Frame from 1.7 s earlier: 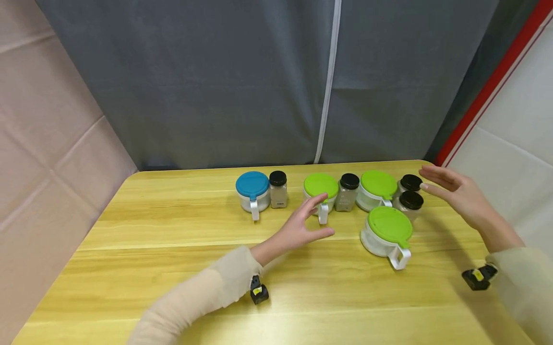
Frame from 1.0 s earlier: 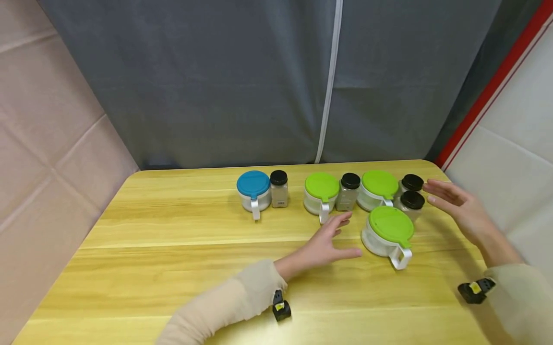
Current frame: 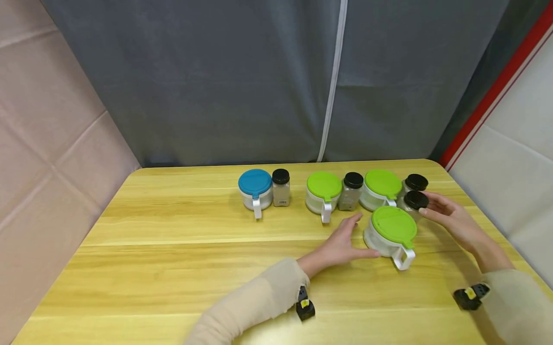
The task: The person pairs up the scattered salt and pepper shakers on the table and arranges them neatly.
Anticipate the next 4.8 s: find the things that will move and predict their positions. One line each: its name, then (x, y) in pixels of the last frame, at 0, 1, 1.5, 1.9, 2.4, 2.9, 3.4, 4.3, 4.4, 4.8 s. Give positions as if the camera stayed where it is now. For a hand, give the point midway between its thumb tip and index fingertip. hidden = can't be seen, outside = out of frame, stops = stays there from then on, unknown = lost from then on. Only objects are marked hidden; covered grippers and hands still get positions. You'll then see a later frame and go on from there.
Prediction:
white seasoning pot with green lid: (391, 233) (392, 232) (392, 232) (392, 232) (393, 237) (389, 240) (379, 245) (361, 254) (358, 254) (344, 255)
glass shaker with black cap: (413, 206) (413, 205) (414, 205) (414, 206) (415, 208) (416, 213) (417, 221) (407, 232) (407, 232) (402, 236)
left hand: (372, 233) (392, 224) (396, 225) (396, 226) (396, 229) (392, 233) (384, 239) (364, 248) (361, 249) (347, 249)
right hand: (422, 203) (420, 201) (419, 200) (419, 201) (423, 201) (424, 205) (428, 210) (417, 220) (417, 221) (412, 225)

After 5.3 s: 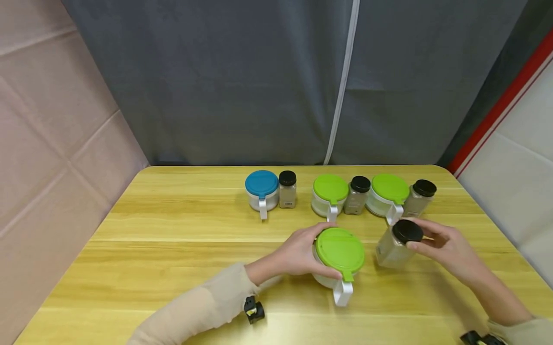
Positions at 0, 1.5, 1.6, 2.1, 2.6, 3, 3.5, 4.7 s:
white seasoning pot with green lid: (338, 257) (303, 255) (300, 256) (291, 255) (282, 255) (275, 255) (266, 253) (255, 245)
glass shaker with black cap: (398, 243) (367, 250) (365, 250) (354, 249) (345, 250) (337, 251) (325, 252) (304, 244)
left hand: (339, 250) (304, 249) (302, 250) (292, 250) (283, 250) (276, 250) (266, 249) (254, 239)
right hand: (408, 233) (375, 239) (373, 239) (362, 239) (351, 239) (342, 239) (329, 241) (305, 233)

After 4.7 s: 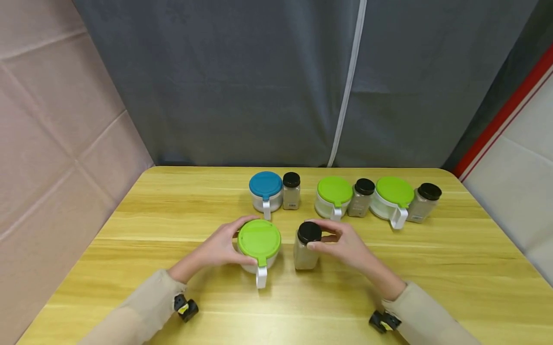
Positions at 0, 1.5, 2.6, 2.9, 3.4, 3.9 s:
glass shaker with black cap: (308, 245) (292, 236) (290, 241) (289, 239) (290, 240) (294, 238)
left hand: (258, 240) (256, 229) (255, 231) (254, 230) (253, 229) (251, 214)
right hand: (309, 234) (289, 228) (286, 230) (285, 230) (285, 231) (303, 220)

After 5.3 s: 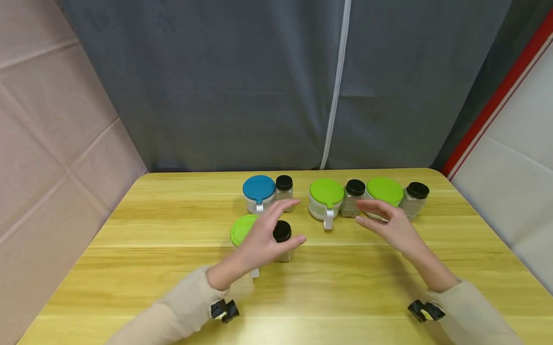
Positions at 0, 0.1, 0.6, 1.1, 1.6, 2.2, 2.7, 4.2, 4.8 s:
left hand: (303, 221) (306, 223) (321, 235) (337, 244) (348, 250) (355, 251) (361, 251) (373, 238) (383, 225)
right hand: (360, 211) (362, 212) (373, 213) (389, 216) (402, 216) (417, 214) (429, 214) (443, 204) (435, 198)

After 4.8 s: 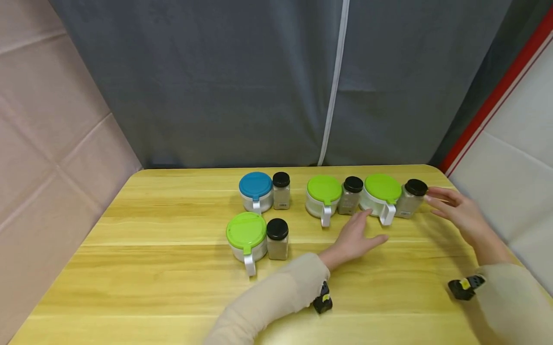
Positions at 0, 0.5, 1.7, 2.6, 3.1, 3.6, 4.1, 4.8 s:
white seasoning pot with green lid: (380, 195) (380, 195) (388, 193) (389, 192) (390, 193) (393, 198) (394, 202) (398, 211)
glass shaker with black cap: (410, 198) (410, 198) (419, 198) (419, 196) (421, 197) (425, 198) stops
left hand: (381, 223) (382, 208) (390, 202) (385, 188) (390, 190) (395, 195) (396, 197) (399, 205)

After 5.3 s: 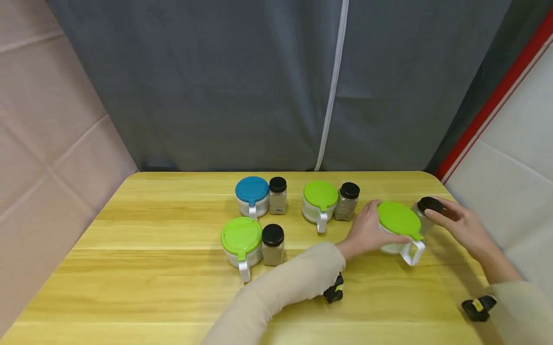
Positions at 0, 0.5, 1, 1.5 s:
white seasoning pot with green lid: (397, 226) (397, 236) (388, 242) (382, 254)
glass shaker with black cap: (426, 214) (426, 218) (426, 226) (425, 233)
left hand: (399, 220) (399, 230) (390, 237) (384, 249)
right hand: (435, 206) (435, 211) (436, 217) (434, 223)

